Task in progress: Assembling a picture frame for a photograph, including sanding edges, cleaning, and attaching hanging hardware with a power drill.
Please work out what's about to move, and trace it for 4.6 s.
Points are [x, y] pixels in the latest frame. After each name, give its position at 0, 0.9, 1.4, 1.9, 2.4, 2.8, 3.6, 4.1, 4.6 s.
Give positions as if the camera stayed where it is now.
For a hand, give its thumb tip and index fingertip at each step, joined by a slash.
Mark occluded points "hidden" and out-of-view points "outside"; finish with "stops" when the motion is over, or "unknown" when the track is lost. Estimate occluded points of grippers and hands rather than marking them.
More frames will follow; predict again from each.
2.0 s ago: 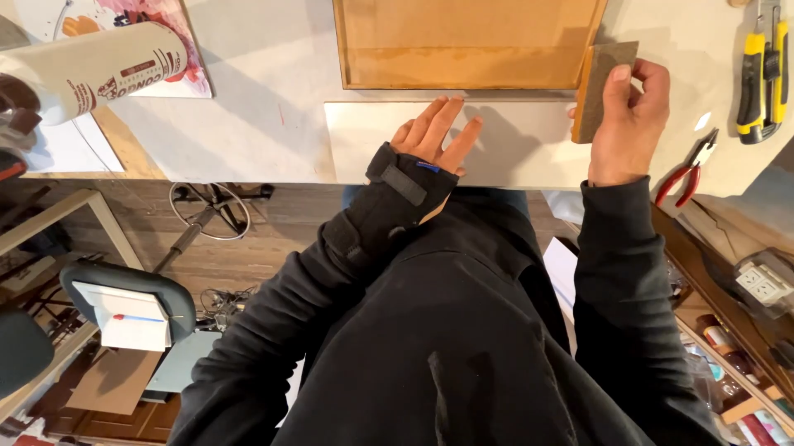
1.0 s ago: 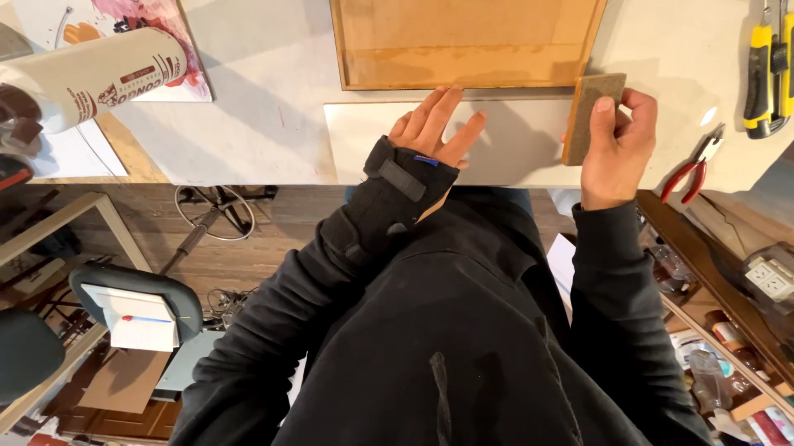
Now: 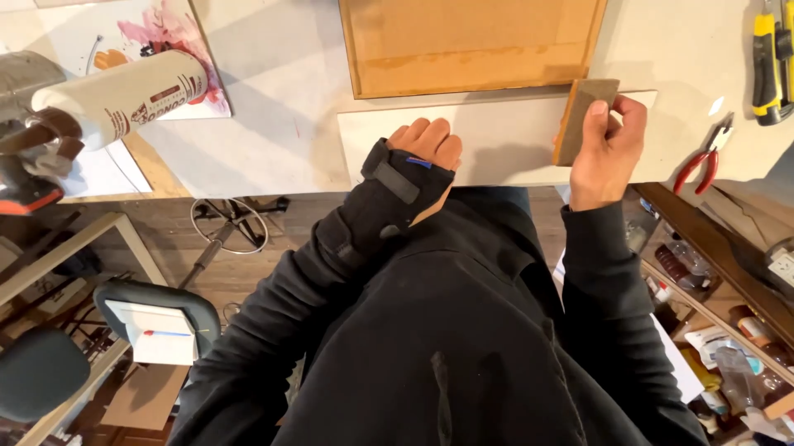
sanding block: [586, 120] [692, 81] stops
grey cloth: hidden hidden hidden hidden [624, 207] [569, 222] [539, 116] [466, 118] [381, 134]
black picture frame with brown backing: [471, 41] [471, 41] [471, 41] [471, 41] [471, 41] [471, 41] [440, 73] [435, 71] [430, 67]
left hand: [452, 167]/[449, 157] [389, 178]/[388, 173] [391, 179]/[387, 176] [447, 169]/[468, 119] [477, 151]/[521, 91] [472, 159]/[491, 90] [330, 56]/[322, 60] stops
right hand: [602, 104]/[605, 102] [709, 82]/[731, 66] unknown

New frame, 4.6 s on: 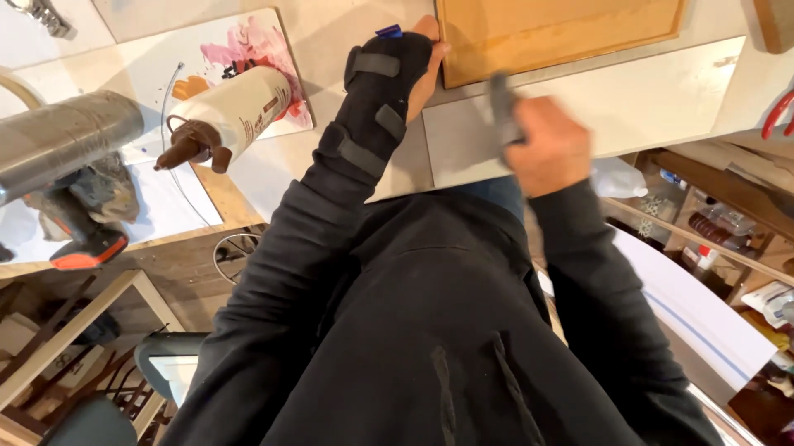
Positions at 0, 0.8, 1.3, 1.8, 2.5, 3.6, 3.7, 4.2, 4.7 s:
grey cloth: [502, 109] [541, 96] [478, 107] [474, 111] [560, 93] outside outside stops
black picture frame with brown backing: [558, 31] [551, 29] [544, 22] [545, 26] [544, 18] outside outside outside outside
left hand: [445, 44]/[433, 45] [447, 51]/[431, 55] [437, 50]/[426, 51] [437, 46]/[425, 48] [438, 43]/[426, 44] [450, 61]/[437, 67] [454, 70]/[443, 70] [471, 85]/[454, 61] [519, 36]/outside
right hand: [528, 128]/[526, 106] [545, 114]/[558, 105] [492, 122]/[497, 106] [482, 122]/[484, 96] [564, 95]/[565, 82] outside outside [704, 33]/outside outside

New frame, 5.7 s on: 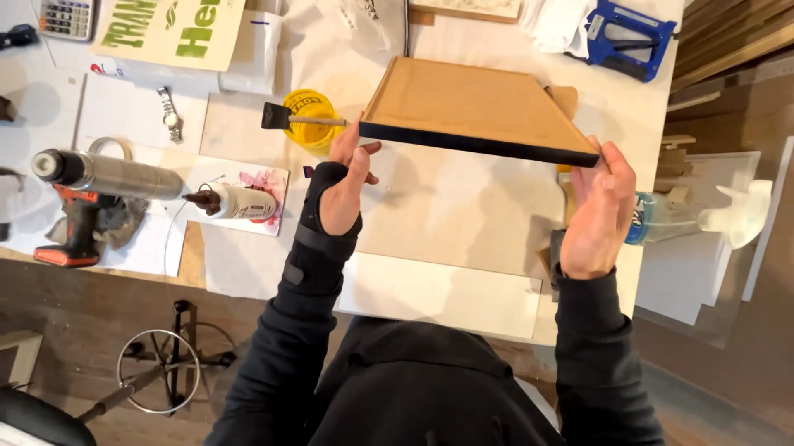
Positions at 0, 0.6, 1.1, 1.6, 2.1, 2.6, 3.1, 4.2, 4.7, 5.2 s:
grey cloth: [558, 258] [558, 258] [558, 258] [549, 249] [449, 255] [338, 262] [339, 224] [338, 217] [409, 248] [520, 293]
black picture frame with brown backing: [474, 109] [457, 136] [446, 187] [440, 193] [434, 199] [422, 197] [416, 197] [421, 191] [427, 189] [439, 189]
left hand: [359, 151]/[361, 116] [352, 196]/[367, 183] [364, 229]/[367, 219] [355, 225]/[360, 219] [350, 227]/[359, 221] [342, 228]/[350, 223] [340, 227]/[349, 220] [343, 228]/[347, 221] [343, 227]/[346, 220] [350, 247]/[354, 221]
right hand: [610, 183]/[609, 147] [570, 235]/[561, 211] [513, 259]/[524, 244] [554, 268]/[571, 250] unknown

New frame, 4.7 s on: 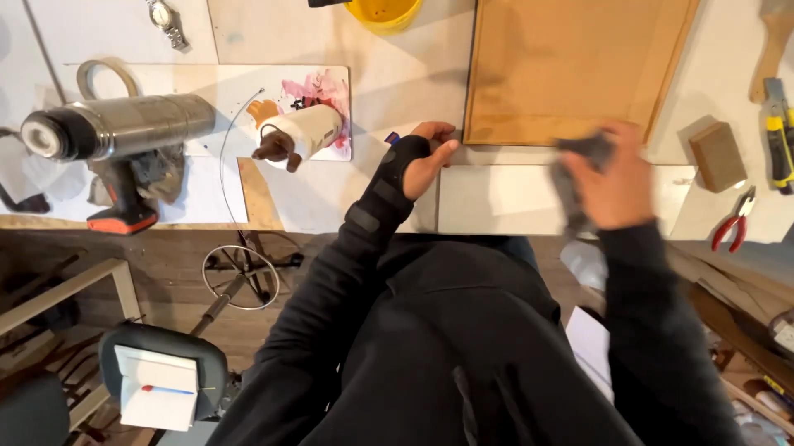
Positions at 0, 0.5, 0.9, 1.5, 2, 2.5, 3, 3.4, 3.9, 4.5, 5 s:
grey cloth: [581, 171] [708, 197] stops
black picture frame with brown backing: [574, 69] [584, 64] [600, 62] outside outside outside [579, 17] [578, 26] [580, 16] [577, 10] [585, 9]
left hand: [454, 143]/[450, 130] [460, 165]/[459, 128] [468, 173]/[473, 130] [529, 56]/outside [529, 50]/outside [482, 135]/[484, 90] [460, 140]/[453, 125] [466, 141]/[461, 135] [467, 98]/[453, 75] [468, 80]/[462, 50] [467, 62]/[466, 51]
right hand: [564, 156]/[602, 127] [640, 187]/[700, 122] [661, 180]/[706, 127] outside outside [767, 139]/[788, 99] [643, 139]/[655, 121] [635, 145]/[647, 131] [666, 86]/[686, 58] [662, 59]/[673, 39] [683, 52]/[676, 46]

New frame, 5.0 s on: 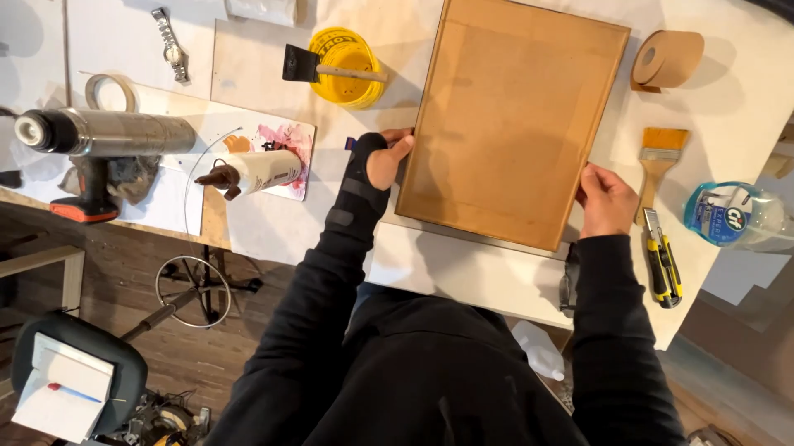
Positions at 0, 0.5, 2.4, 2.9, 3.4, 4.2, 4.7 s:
black picture frame with brown backing: [511, 120] [539, 133] [591, 154] [540, 171] [502, 183] stops
left hand: [410, 140]/[414, 131] [421, 157]/[424, 139] [444, 283]/[441, 237] [424, 283]/[423, 244] [405, 278]/[405, 254] [376, 201]/[371, 202] [380, 184]/[375, 188]
right hand: [587, 171]/[585, 165] [619, 181]/[619, 163] [584, 137]/[579, 103] unknown

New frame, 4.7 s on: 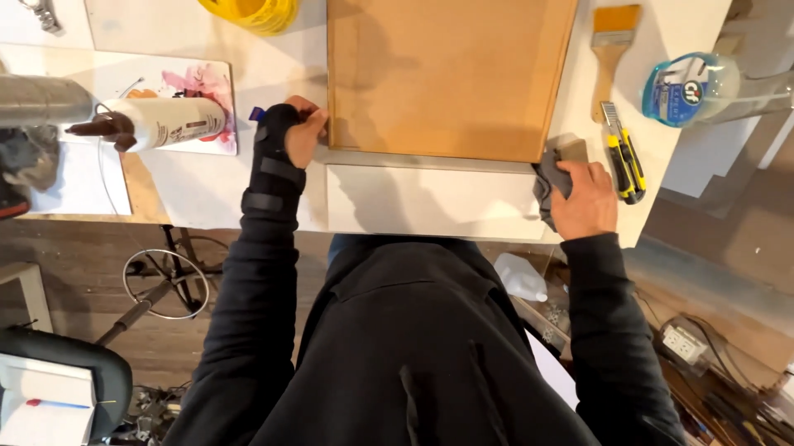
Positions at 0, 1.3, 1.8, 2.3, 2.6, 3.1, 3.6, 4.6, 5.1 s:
grey cloth: [552, 186] [634, 178] [607, 183] [618, 200] stops
left hand: [322, 111]/[319, 118] [304, 119]/[303, 124] [287, 132]/[287, 136] [329, 112]/[326, 118] [328, 112]/[320, 117] [328, 117]/[318, 115] [308, 133]/[310, 132] [259, 204]/[263, 213] [133, 255]/[151, 247]
right hand: [558, 188]/[570, 164] [545, 137]/[561, 139] [637, 132]/[625, 135] [475, 238]/[474, 237] [473, 234]/[474, 233] [465, 229]/[464, 227] [531, 174]/[537, 167] [534, 177]/[535, 175] [398, 223]/[400, 219]

